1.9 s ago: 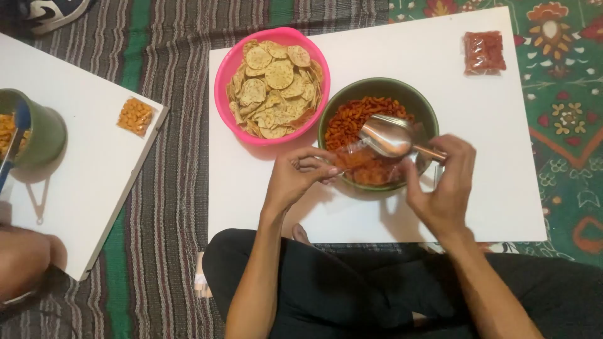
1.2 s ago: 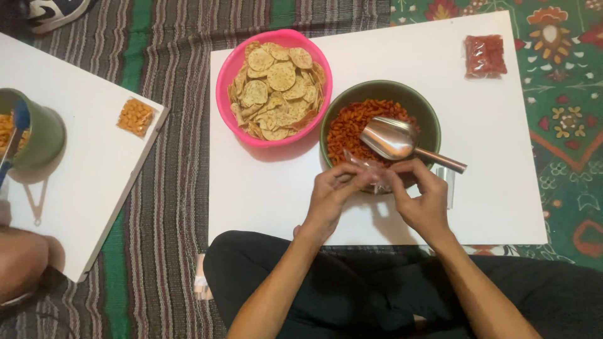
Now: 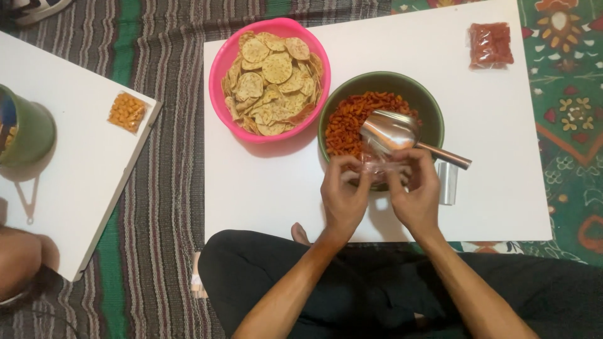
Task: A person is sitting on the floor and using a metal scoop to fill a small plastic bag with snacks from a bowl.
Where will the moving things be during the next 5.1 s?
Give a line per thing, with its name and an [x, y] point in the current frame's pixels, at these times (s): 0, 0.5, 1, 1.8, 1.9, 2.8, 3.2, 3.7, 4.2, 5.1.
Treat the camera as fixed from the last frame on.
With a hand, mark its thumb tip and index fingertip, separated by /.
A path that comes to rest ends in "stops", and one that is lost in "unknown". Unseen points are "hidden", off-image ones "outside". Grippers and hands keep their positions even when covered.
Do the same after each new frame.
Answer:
small clear plastic bag: [381, 169] [373, 168] [374, 170] [369, 168] [375, 158] [377, 159] [384, 124] [386, 126] [379, 136] [379, 166]
left hand: [370, 169]/[363, 165] [374, 170]/[374, 167] [377, 172]/[363, 152] [349, 161]/[346, 162] [332, 158]/[332, 158] [328, 159]/[337, 150] [315, 142]/[305, 126] [364, 167]/[360, 162] [356, 166]/[359, 165] [380, 181]/[367, 173]
right hand: [386, 170]/[396, 156] [384, 170]/[397, 158] [381, 175]/[378, 159] [402, 164]/[410, 154] [445, 152]/[456, 142] [430, 152]/[451, 117] [435, 149]/[472, 115] [382, 171]/[384, 164] [397, 167]/[405, 171] [381, 177]/[383, 173]

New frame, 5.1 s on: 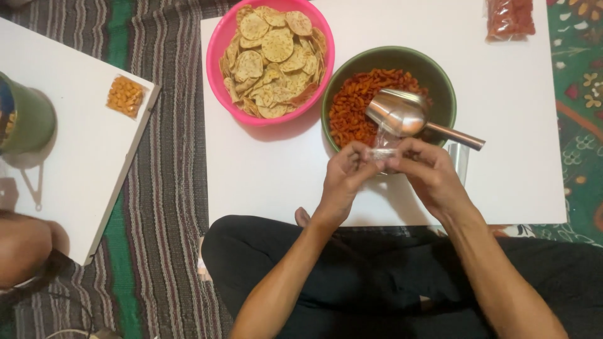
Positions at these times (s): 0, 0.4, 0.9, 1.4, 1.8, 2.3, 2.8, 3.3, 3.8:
small clear plastic bag: [384, 151] [379, 145] [384, 151] [378, 146] [382, 155] [379, 149] [381, 162] [377, 165] [382, 175]
left hand: [385, 167]/[372, 158] [385, 158]/[385, 147] [371, 153]/[357, 153] [375, 154]/[367, 140] [373, 158]/[351, 143] [379, 154]/[376, 149] [366, 163]/[377, 153] [387, 183]/[383, 154] [384, 199]/[383, 159]
right hand: [387, 162]/[389, 158] [394, 151]/[389, 144] [378, 157]/[399, 144] [392, 153]/[395, 136] [397, 160]/[402, 139] [381, 151]/[395, 144] [401, 162]/[383, 155] [400, 170]/[407, 154] [397, 192]/[390, 157]

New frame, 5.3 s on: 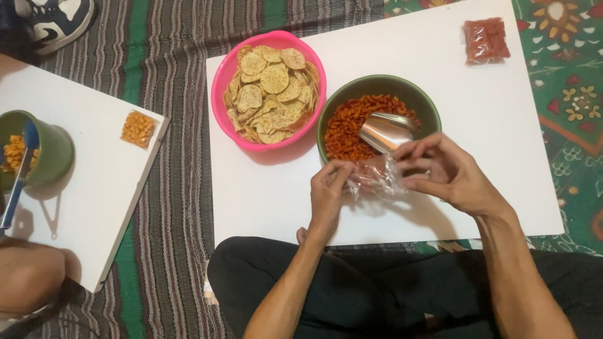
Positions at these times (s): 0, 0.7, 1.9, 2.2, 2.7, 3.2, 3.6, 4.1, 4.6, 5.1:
small clear plastic bag: [375, 179] [387, 172] [349, 162] [353, 164] [345, 165] [345, 169] [346, 169] [338, 163] [347, 167] [354, 174]
metal scoop: [396, 136] [396, 136] [407, 133] [421, 129] [412, 143] [415, 140] [414, 138] [416, 131] [424, 131] [412, 138]
left hand: [350, 168]/[357, 171] [355, 166]/[356, 148] [382, 191]/[365, 154] [371, 181]/[355, 150] [359, 179]/[349, 151] [365, 187]/[346, 146] [356, 190]/[345, 147] [354, 181]/[337, 144] [364, 185]/[345, 148] [375, 191]/[357, 153]
right hand: [411, 188]/[412, 158] [415, 175]/[405, 154] [455, 126]/[453, 114] [432, 105]/[449, 98] [423, 133]/[418, 115] [428, 130]/[426, 118] [433, 128]/[430, 115] [439, 128]/[440, 120] [450, 123]/[452, 119] [442, 111]/[451, 100]

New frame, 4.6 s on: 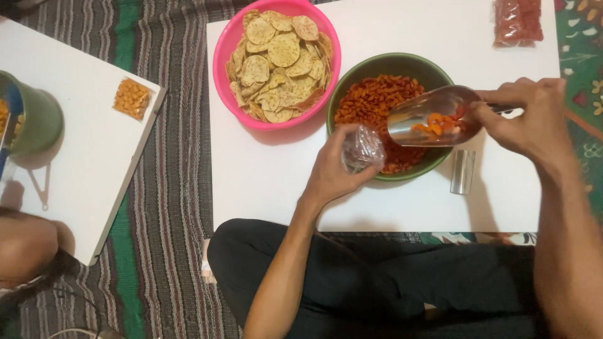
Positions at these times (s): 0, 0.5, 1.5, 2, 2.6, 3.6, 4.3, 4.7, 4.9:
small clear plastic bag: [363, 149] [371, 157] [378, 156] [399, 161] [397, 155] [398, 156] [407, 152] [407, 150] [406, 147]
metal scoop: [445, 115] [435, 121] [427, 129] [420, 122] stops
left hand: [379, 169]/[362, 128] [392, 176]/[375, 135] [393, 170]/[377, 132] [409, 193]/[394, 141] [385, 158]/[380, 151] [379, 156]/[382, 147] [391, 172]/[393, 143] [396, 179]/[396, 148] [393, 170]/[395, 148]
right hand: [475, 107]/[476, 104] [471, 94]/[482, 83] [450, 130]/[467, 125] [388, 171]/[384, 144] [389, 164]/[397, 153] [396, 170]/[397, 140] [404, 173]/[407, 120] [408, 167]/[412, 122] [410, 166]/[412, 118]

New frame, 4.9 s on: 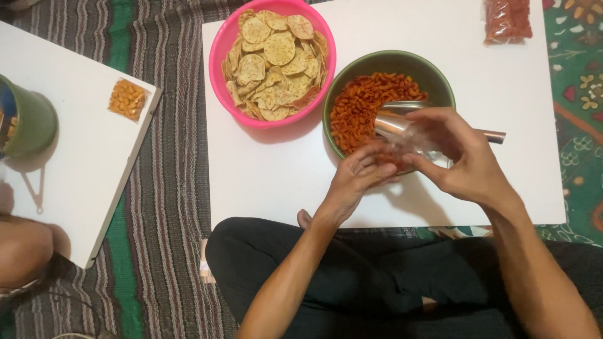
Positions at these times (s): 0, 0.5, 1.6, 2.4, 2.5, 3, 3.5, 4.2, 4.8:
small clear plastic bag: [403, 147] [379, 140] [401, 157] [392, 156] [394, 158] [389, 157] [344, 140] [335, 137] [343, 147]
metal scoop: [414, 121] [414, 121] [414, 121] [414, 121] [414, 121] [414, 121] [425, 121] [412, 109] [428, 103]
left hand: [390, 170]/[392, 148] [370, 147]/[360, 134] [386, 172]/[390, 156] [407, 209]/[382, 124] [414, 213]/[388, 124] [400, 174]/[391, 134] [361, 145]/[365, 135] [350, 148]/[355, 145] [355, 162]/[356, 155]
right hand: [408, 166]/[409, 117] [375, 177]/[392, 109] [428, 150]/[426, 113] [426, 170]/[401, 166] [427, 169]/[394, 163] [417, 159]/[411, 142] [449, 115]/[454, 100] [421, 95]/[419, 83] [444, 89]/[447, 82]

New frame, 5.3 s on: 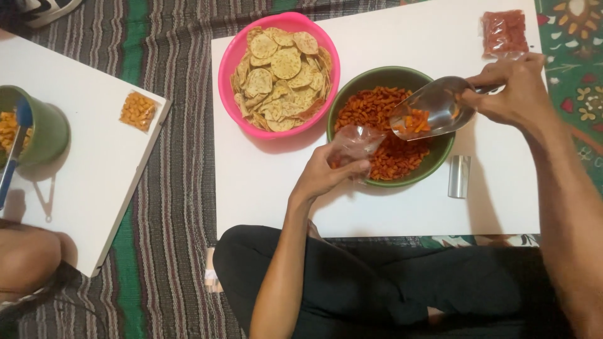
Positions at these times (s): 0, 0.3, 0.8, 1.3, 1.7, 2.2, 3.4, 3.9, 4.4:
small clear plastic bag: [356, 148] [364, 153] [368, 169] [369, 170] [375, 163] [363, 149] [379, 148] [397, 141] [391, 149]
metal scoop: [441, 105] [441, 99] [417, 116] [408, 120] [413, 111] [410, 109] [420, 126] stops
left hand: [366, 168]/[365, 151] [371, 169]/[373, 160] [377, 175]/[379, 170] [371, 165]/[375, 164] [382, 169]/[387, 153] [381, 159]/[379, 130] [384, 162]/[386, 136] [372, 149]/[384, 140] [372, 145]/[382, 145]
right hand: [461, 98]/[465, 83] [469, 82]/[466, 68] [439, 86]/[436, 76] [421, 88]/[423, 78] [430, 65]/[444, 65] [436, 63]/[435, 61] [401, 149]/[403, 144] [388, 183]/[415, 100] [391, 153]/[398, 146]

